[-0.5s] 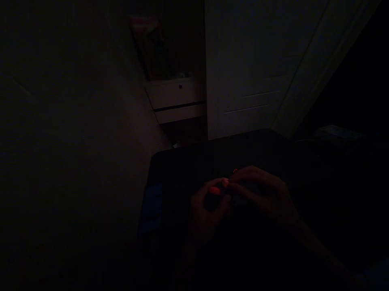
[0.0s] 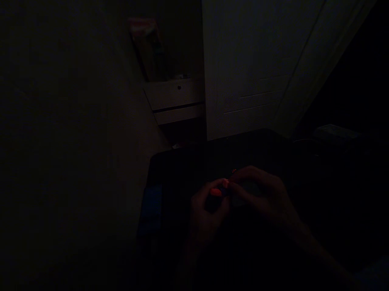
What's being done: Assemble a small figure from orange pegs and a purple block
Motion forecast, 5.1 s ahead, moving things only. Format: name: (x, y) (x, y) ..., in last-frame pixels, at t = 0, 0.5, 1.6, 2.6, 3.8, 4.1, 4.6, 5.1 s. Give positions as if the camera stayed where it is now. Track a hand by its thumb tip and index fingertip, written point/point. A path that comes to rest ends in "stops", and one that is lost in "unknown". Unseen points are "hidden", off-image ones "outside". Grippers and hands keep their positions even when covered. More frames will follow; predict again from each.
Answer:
left hand: (228, 196)/(227, 183) (222, 195)/(218, 184) (225, 196)/(222, 186) (221, 193)/(216, 184) (219, 192)/(215, 185) (219, 192)/(216, 185) (220, 191)/(213, 182) (221, 182)/(210, 175)
right hand: (231, 184)/(231, 184) (245, 170)/(244, 170) (228, 182)/(224, 186) (238, 170)/(238, 173) (238, 171)/(237, 172) (237, 171)/(237, 172) (238, 171)/(236, 173) (228, 179)/(227, 181)

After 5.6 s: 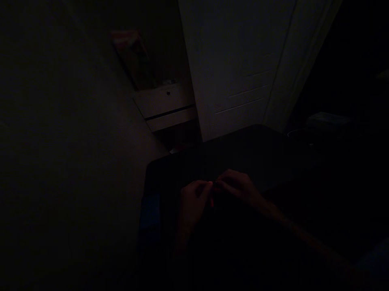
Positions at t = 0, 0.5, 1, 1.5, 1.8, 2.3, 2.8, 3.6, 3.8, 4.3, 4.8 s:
left hand: (210, 184)/(212, 187) (215, 185)/(216, 187) (199, 181)/(202, 192) (210, 184)/(208, 185) (205, 181)/(205, 181) (203, 180)/(203, 181) (203, 180)/(202, 182) (200, 180)/(200, 183) (193, 179)/(194, 181) (193, 183)/(194, 186) (199, 182)/(202, 183)
right hand: (218, 181)/(217, 184) (218, 186)/(215, 187) (229, 174)/(229, 179) (227, 176)/(228, 181) (225, 178)/(224, 182) (226, 175)/(225, 182) (225, 177)/(226, 181) (222, 177)/(223, 179) (220, 177)/(216, 178) (213, 177)/(211, 179) (210, 182)/(206, 181)

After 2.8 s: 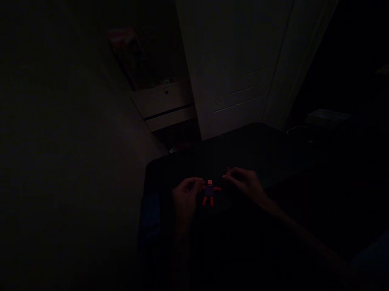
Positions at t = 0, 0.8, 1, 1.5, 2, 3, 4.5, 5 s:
left hand: (202, 178)/(201, 180) (199, 179)/(199, 181) (193, 178)/(194, 179) (192, 182)/(194, 184) (199, 180)/(202, 182) (197, 181)/(199, 182) (199, 176)/(202, 182) (199, 174)/(206, 182)
right hand: (224, 175)/(225, 179) (221, 175)/(223, 178) (219, 176)/(215, 176) (212, 175)/(211, 177) (210, 181)/(205, 179) (213, 186)/(207, 185) (204, 181)/(202, 181) (207, 180)/(206, 180)

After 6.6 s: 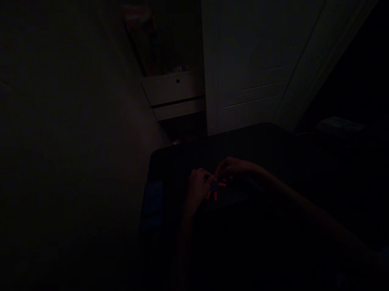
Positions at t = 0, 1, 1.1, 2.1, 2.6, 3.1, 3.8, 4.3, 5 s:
purple and orange toy figure: (214, 187) (216, 183) (216, 183) (219, 186) (222, 188) stops
left hand: (212, 176)/(214, 178) (211, 181)/(204, 173) (212, 181)/(202, 171) (221, 178)/(219, 176) (223, 180)/(222, 178) stops
right hand: (217, 176)/(216, 177) (215, 184)/(217, 164) (214, 183)/(217, 163) (222, 174)/(220, 173) (223, 174)/(223, 177) (224, 172)/(222, 176) (222, 173)/(222, 174) (223, 173)/(222, 175) (225, 174)/(223, 175)

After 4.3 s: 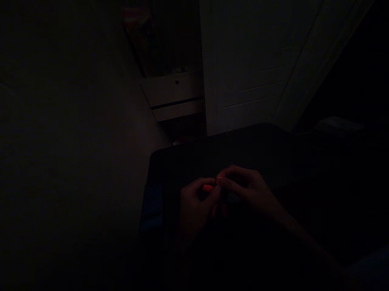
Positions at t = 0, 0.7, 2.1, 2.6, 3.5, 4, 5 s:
purple and orange toy figure: (218, 192) (219, 193) (220, 192) (219, 192) (214, 187) (213, 187) (216, 186)
left hand: (222, 184)/(220, 184) (222, 184)/(220, 184) (223, 185)/(221, 185) (222, 184)/(220, 184) (215, 177)/(213, 180) (214, 180)/(206, 173) (227, 187)/(229, 187)
right hand: (219, 179)/(218, 180) (221, 180)/(219, 180) (220, 180)/(218, 181) (221, 180)/(217, 180) (238, 165)/(236, 166) (235, 164)/(234, 166) (230, 179)/(230, 190)

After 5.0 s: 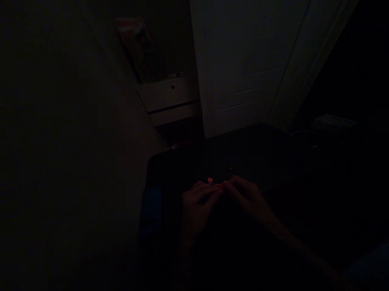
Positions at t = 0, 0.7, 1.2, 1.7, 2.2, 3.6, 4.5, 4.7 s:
left hand: (221, 190)/(224, 190) (215, 188)/(216, 188) (208, 186)/(211, 188) (213, 190)/(216, 185) (214, 189)/(217, 190) (210, 183)/(214, 197) (214, 190)/(208, 186) (216, 190)/(210, 186)
right hand: (224, 182)/(224, 192) (232, 180)/(229, 186) (230, 183)/(227, 188) (223, 193)/(217, 189) (224, 194)/(219, 190) (221, 195)/(216, 189) (228, 183)/(229, 184) (227, 182)/(227, 183)

